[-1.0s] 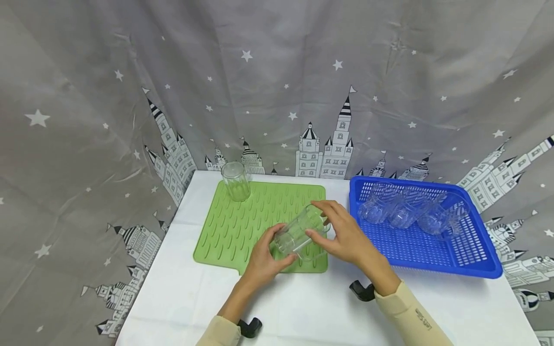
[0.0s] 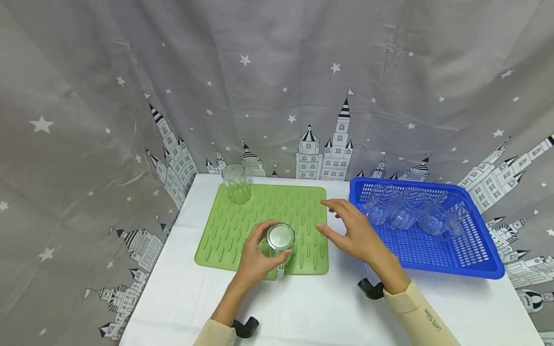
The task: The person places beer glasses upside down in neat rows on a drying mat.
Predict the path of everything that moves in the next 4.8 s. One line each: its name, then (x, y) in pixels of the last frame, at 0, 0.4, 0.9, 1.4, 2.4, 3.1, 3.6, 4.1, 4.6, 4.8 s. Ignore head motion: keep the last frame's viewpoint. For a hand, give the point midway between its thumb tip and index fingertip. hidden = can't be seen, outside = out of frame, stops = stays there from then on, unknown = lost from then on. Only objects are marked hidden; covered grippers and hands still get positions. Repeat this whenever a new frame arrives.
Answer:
clear glass beer mug: (280, 242) (280, 241) (278, 238) (276, 232) (274, 205) (276, 193) (273, 188) stops
left hand: (274, 236) (273, 234) (271, 231) (270, 223) (267, 195) (269, 182) (266, 177) (266, 174) (262, 174) (261, 173)
right hand: (309, 214) (310, 214) (316, 213) (348, 206) (390, 197) (390, 200) (388, 202) stops

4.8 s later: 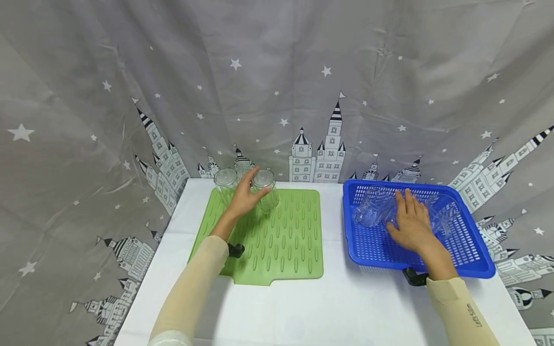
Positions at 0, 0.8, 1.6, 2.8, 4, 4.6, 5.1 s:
clear glass beer mug: (395, 210) (395, 210) (395, 210) (395, 210) (395, 213) (397, 220) (395, 224)
left hand: (254, 177) (248, 186) (231, 216) unknown

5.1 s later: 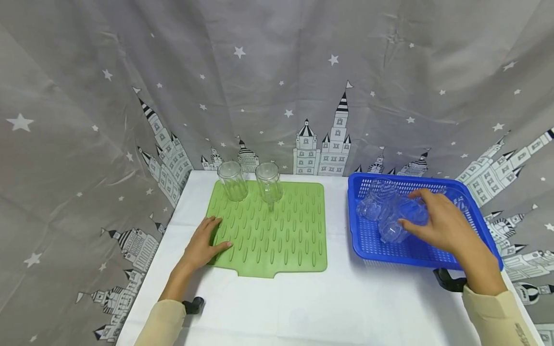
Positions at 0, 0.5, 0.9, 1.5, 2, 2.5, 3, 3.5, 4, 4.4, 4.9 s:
clear glass beer mug: (403, 219) (400, 219) (392, 216) (385, 214) (381, 212) (375, 211) (364, 211) (349, 213) (335, 219) (325, 228) (311, 235)
right hand: (392, 210) (387, 210) (381, 209) (375, 207) (370, 204) (362, 204) (351, 204) (336, 205) (321, 213) (310, 222) (299, 231)

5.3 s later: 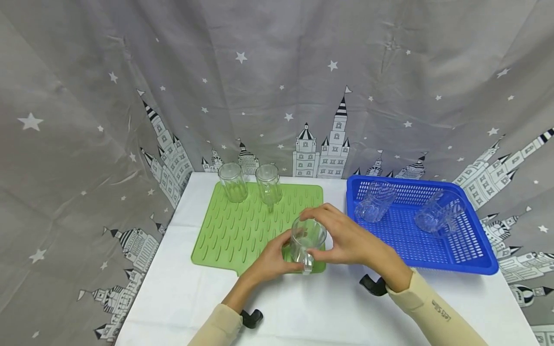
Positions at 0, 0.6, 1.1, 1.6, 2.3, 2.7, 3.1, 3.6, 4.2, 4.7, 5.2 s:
clear glass beer mug: (307, 240) (308, 241) (307, 243) (307, 241) (308, 240) (302, 240) (290, 243) (288, 240) (289, 237) (291, 232) (297, 224)
left hand: (296, 247) (295, 251) (290, 249) (284, 247) (283, 245) (280, 240) (278, 234) (278, 231) (282, 229) (287, 224) (292, 217)
right hand: (294, 235) (294, 236) (298, 237) (304, 237) (313, 235) (316, 232) unknown

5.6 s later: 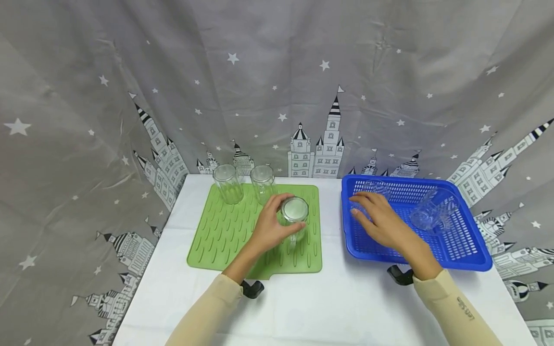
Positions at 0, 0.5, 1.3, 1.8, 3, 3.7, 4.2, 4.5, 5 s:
clear glass beer mug: (294, 217) (296, 209) (296, 196) (301, 192) stops
left hand: (289, 210) (289, 199) (290, 187) (295, 182) (293, 176) (287, 180) (278, 192) (268, 202) (237, 221)
right hand: (341, 205) (349, 197) (356, 192) stops

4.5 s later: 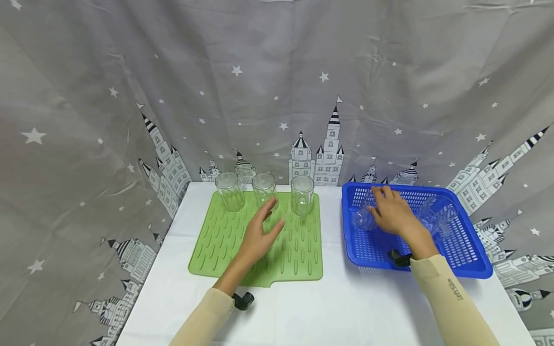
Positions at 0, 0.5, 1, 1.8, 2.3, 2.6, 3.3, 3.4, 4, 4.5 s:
left hand: (270, 208) (238, 227) (207, 240) (207, 249) unknown

